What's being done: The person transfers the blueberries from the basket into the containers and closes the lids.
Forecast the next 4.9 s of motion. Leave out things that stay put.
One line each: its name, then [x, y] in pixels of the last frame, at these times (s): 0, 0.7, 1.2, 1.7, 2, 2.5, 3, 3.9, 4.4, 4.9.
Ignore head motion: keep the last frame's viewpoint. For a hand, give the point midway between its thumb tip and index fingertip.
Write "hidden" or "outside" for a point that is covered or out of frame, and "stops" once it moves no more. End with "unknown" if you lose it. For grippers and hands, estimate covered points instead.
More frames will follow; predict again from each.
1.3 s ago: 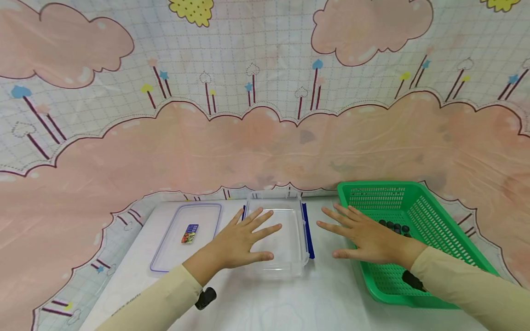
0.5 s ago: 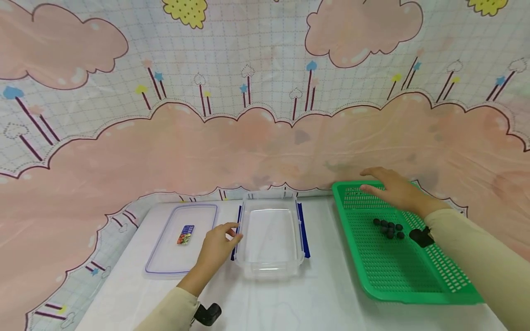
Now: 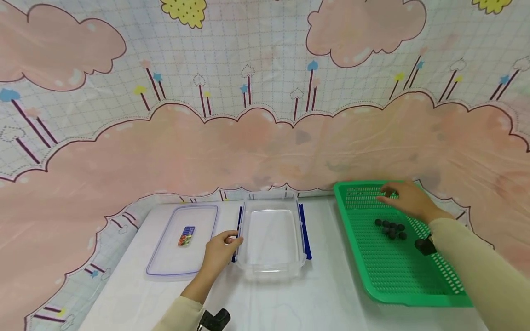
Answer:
dark blueberry: [378, 222] [378, 222] [378, 222] [377, 221] [376, 220] [375, 220] [375, 220] [376, 214] [372, 212] [362, 214]
right hand: [371, 195] [374, 214] [373, 218] [370, 220] [368, 221] [368, 223] [369, 223] [369, 217] [365, 213] [355, 214]

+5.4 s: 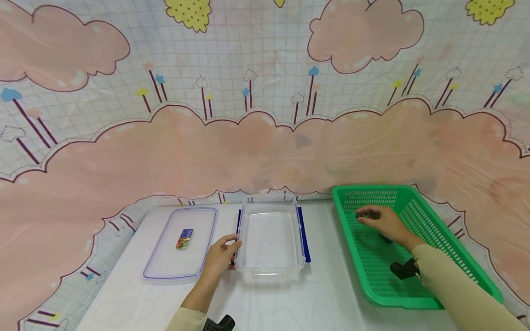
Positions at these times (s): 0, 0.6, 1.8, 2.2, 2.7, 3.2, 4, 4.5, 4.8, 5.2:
dark blueberry: [358, 215] [355, 216] [347, 215] [344, 216] [336, 214] [328, 214] [316, 206] [302, 209] [294, 210] [281, 208]
right hand: [352, 216] [349, 218] [341, 217] [338, 217] [329, 215] [321, 216] [309, 209] [295, 210] [287, 212] [274, 210]

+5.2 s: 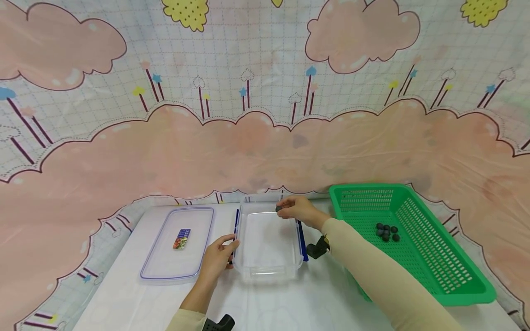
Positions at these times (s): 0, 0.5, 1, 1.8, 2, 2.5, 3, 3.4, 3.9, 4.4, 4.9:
dark blueberry: [278, 209] [270, 210] [263, 215] [256, 225] stops
right hand: [272, 210] [263, 211] [257, 216] [255, 221] [254, 212] [313, 171] unknown

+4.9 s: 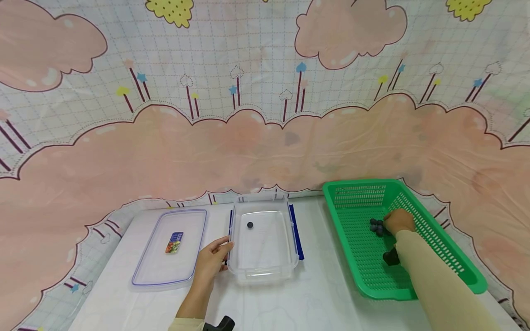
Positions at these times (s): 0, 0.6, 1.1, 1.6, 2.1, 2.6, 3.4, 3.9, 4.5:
dark blueberry: [386, 223] [387, 220] [384, 215] [375, 215] [368, 216] [353, 215] [336, 219] [317, 217] [294, 224]
right hand: [379, 221] [383, 222] [380, 213] [369, 212] [362, 213] [346, 211] [328, 215] [312, 214] [290, 219]

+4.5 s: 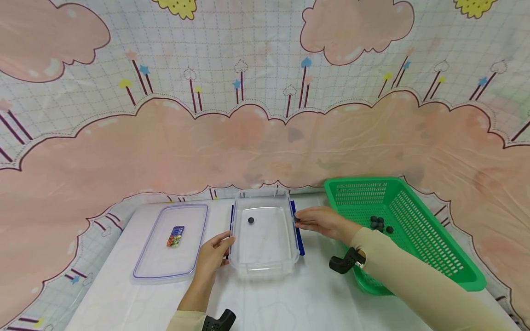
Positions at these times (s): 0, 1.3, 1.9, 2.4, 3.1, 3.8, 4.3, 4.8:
dark blueberry: [296, 220] [262, 225] [257, 226] [256, 223] [244, 228] stops
right hand: [292, 216] [257, 221] [251, 223] [253, 222] [276, 201] [365, 197] [381, 210] [384, 221]

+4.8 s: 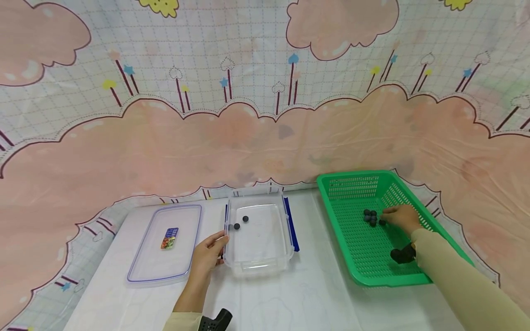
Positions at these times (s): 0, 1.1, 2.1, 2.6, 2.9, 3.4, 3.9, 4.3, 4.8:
dark blueberry: [382, 222] [380, 223] [378, 222] [372, 216] [368, 212] [361, 210] [356, 209] [351, 210] [344, 212]

